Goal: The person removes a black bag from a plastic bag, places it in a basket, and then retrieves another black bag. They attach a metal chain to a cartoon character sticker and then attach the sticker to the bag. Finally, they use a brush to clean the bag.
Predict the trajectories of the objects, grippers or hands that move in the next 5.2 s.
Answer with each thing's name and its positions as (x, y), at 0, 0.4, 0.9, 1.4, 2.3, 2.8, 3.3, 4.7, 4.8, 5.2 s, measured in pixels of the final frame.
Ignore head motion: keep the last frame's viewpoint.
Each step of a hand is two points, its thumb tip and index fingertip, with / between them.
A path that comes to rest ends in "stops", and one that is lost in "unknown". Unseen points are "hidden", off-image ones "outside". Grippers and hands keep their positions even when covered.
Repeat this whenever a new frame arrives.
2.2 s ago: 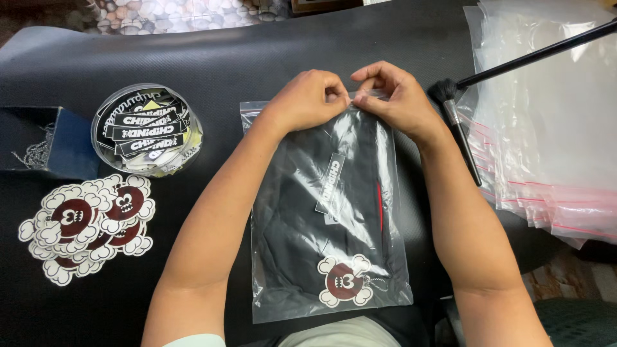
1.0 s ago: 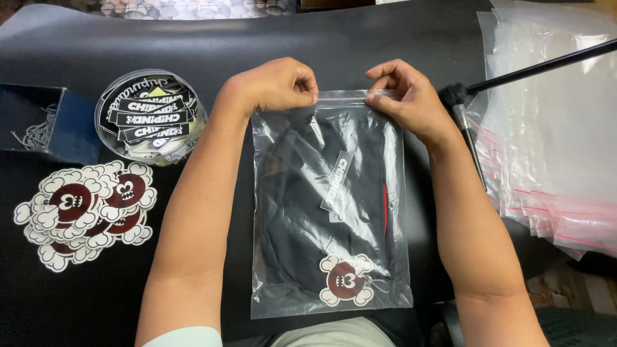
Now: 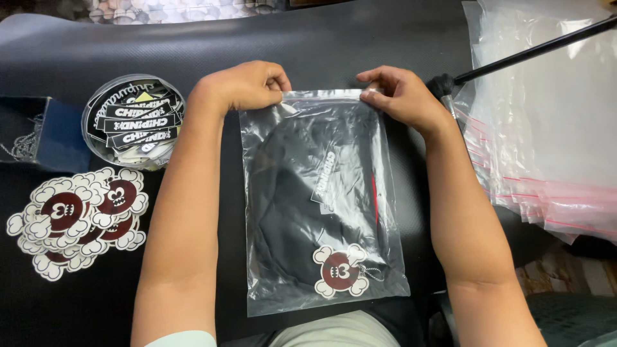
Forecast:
clear zip bag containing a black pouch: (321, 200) (320, 196) (323, 193) (323, 193) (322, 189) (318, 194) (318, 193) (324, 209) (327, 223) (326, 130)
black makeup brush: (450, 111) (450, 111) (453, 119) (455, 126) (359, 156) (397, 218) (436, 146) (455, 149) stops
left hand: (273, 95)/(286, 98) (270, 92)/(285, 90) (382, 171)/(373, 118) (327, 190)/(306, 132) (269, 298)/(257, 256) (258, 287)/(242, 255) (315, 297)/(321, 277) (255, 255)/(266, 252) (243, 265)/(254, 260) (187, 86)/(192, 94)
right hand: (364, 95)/(358, 80) (365, 89)/(364, 62) (426, 80)/(428, 63) (458, 151)/(475, 137) (399, 170)/(386, 155) (445, 218)/(427, 211) (470, 179)/(463, 165) (411, 186)/(383, 184) (405, 206)/(387, 190) (426, 135)/(420, 136)

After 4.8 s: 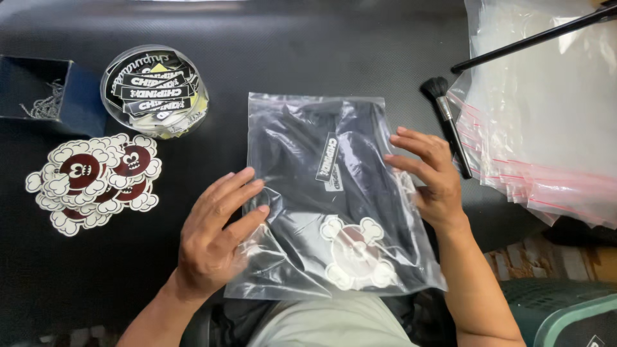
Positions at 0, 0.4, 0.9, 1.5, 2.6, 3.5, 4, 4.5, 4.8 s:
clear zip bag containing a black pouch: (330, 191) (333, 104) (324, 133) (323, 131) (323, 131) (323, 131) (315, 147) (327, 171) (474, 158)
black makeup brush: (450, 125) (449, 126) (448, 127) (348, 175) (436, 111) (426, 105) stops
left hand: (255, 218)/(266, 213) (216, 45)/(218, 54) (286, 180)/(270, 144) (293, 228)/(270, 194) (276, 217)/(277, 214) (275, 215)/(281, 213) (283, 219)/(284, 209) (295, 214)/(278, 159) (381, 194)/(366, 177)
right hand: (403, 176)/(386, 162) (425, 108)/(419, 110) (443, 137)/(463, 129) (370, 177)/(351, 166) (450, 130)/(448, 114) (418, 151)/(417, 120) (389, 171)/(363, 157) (456, 201)/(462, 203) outside

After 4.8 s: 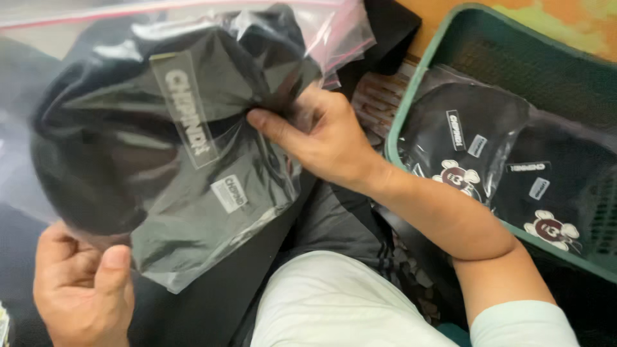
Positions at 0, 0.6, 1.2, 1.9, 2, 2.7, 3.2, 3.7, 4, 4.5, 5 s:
clear zip bag containing a black pouch: (178, 135) (456, 89) (453, 136) (440, 140) (440, 142) (436, 122) hidden hidden hidden hidden hidden
left hand: (118, 248)/(112, 242) (405, 77)/(399, 64) (452, 200)/(455, 186) (447, 215)/(442, 200) (460, 212)/(452, 197) (396, 194)/(381, 188) (228, 288)/(228, 285) outside outside outside outside
right hand: (259, 119)/(304, 137) (548, 57)/(544, 56) (496, 134)/(530, 93) (457, 164)/(478, 122) (456, 165)/(476, 123) (435, 93)/(462, 88) (277, 149)/(264, 125) (118, 336)/(108, 329) outside outside outside

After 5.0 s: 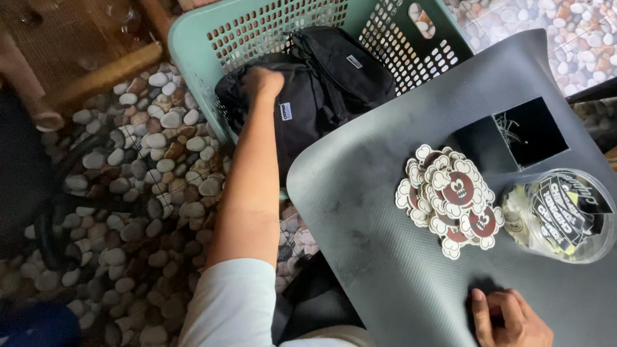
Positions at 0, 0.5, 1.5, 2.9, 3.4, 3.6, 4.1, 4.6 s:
black fabric pouch with white label: (281, 114) (285, 109) hidden outside outside outside outside outside
right hand: (478, 289)/(488, 312) (476, 288)/(484, 304) (506, 316)/(522, 285) outside outside outside (564, 341)/(565, 340) (591, 335)/(581, 335)

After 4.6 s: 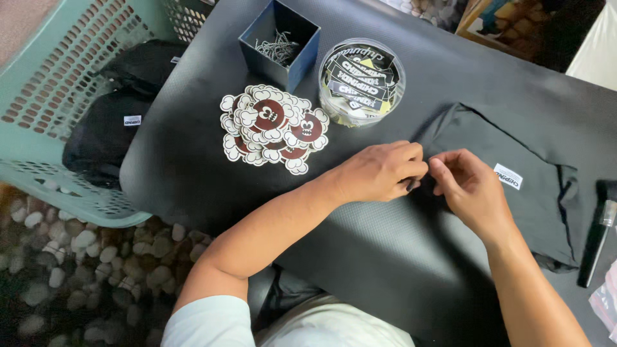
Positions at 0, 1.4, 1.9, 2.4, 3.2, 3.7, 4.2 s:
black fabric pouch with white label: (506, 183) (525, 182) (529, 181) (485, 179) (493, 186) (512, 168) (503, 166)
small metal ball chain: hidden outside (319, 1) (429, 93) (457, 74) (272, 42) hidden
right hand: (434, 162)/(433, 167) outside outside (460, 74)/(475, 82) (456, 85)/(459, 85) (293, 29)/(278, 30) (300, 31)/(300, 43)

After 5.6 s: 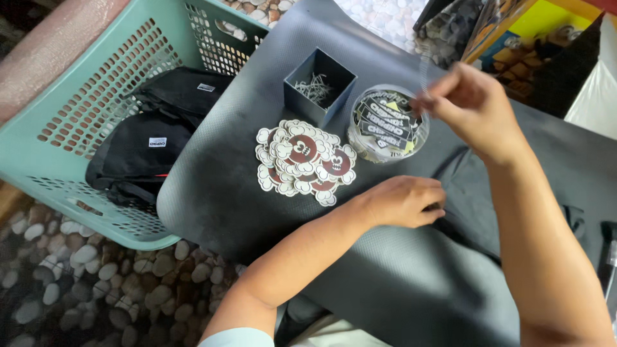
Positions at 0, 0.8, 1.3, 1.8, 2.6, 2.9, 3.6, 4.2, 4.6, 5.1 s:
black fabric pouch with white label: (487, 207) (552, 234) (552, 234) (556, 233) (548, 228) (546, 227) (546, 227) (546, 226) (553, 230) (553, 229)
small metal ball chain: (423, 82) (467, 196) (466, 213) (457, 201) (459, 194) (461, 197) (457, 193) (468, 200) (488, 206) (474, 202)
left hand: (441, 213)/(432, 209) (445, 200)/(447, 194) (442, 194)/(441, 191) (462, 199)/(463, 197) (454, 184)/(455, 185) (453, 183)/(453, 183) (456, 188)/(456, 188) (461, 187)/(456, 187) stops
right hand: (423, 97)/(434, 102) (485, 202)/(487, 196) (468, 218)/(471, 201) (460, 206)/(461, 202) (464, 200)/(464, 197) (466, 203)/(467, 197) (453, 198)/(462, 193) (454, 197)/(476, 196) (481, 200)/(488, 199) (478, 203)/(481, 203)

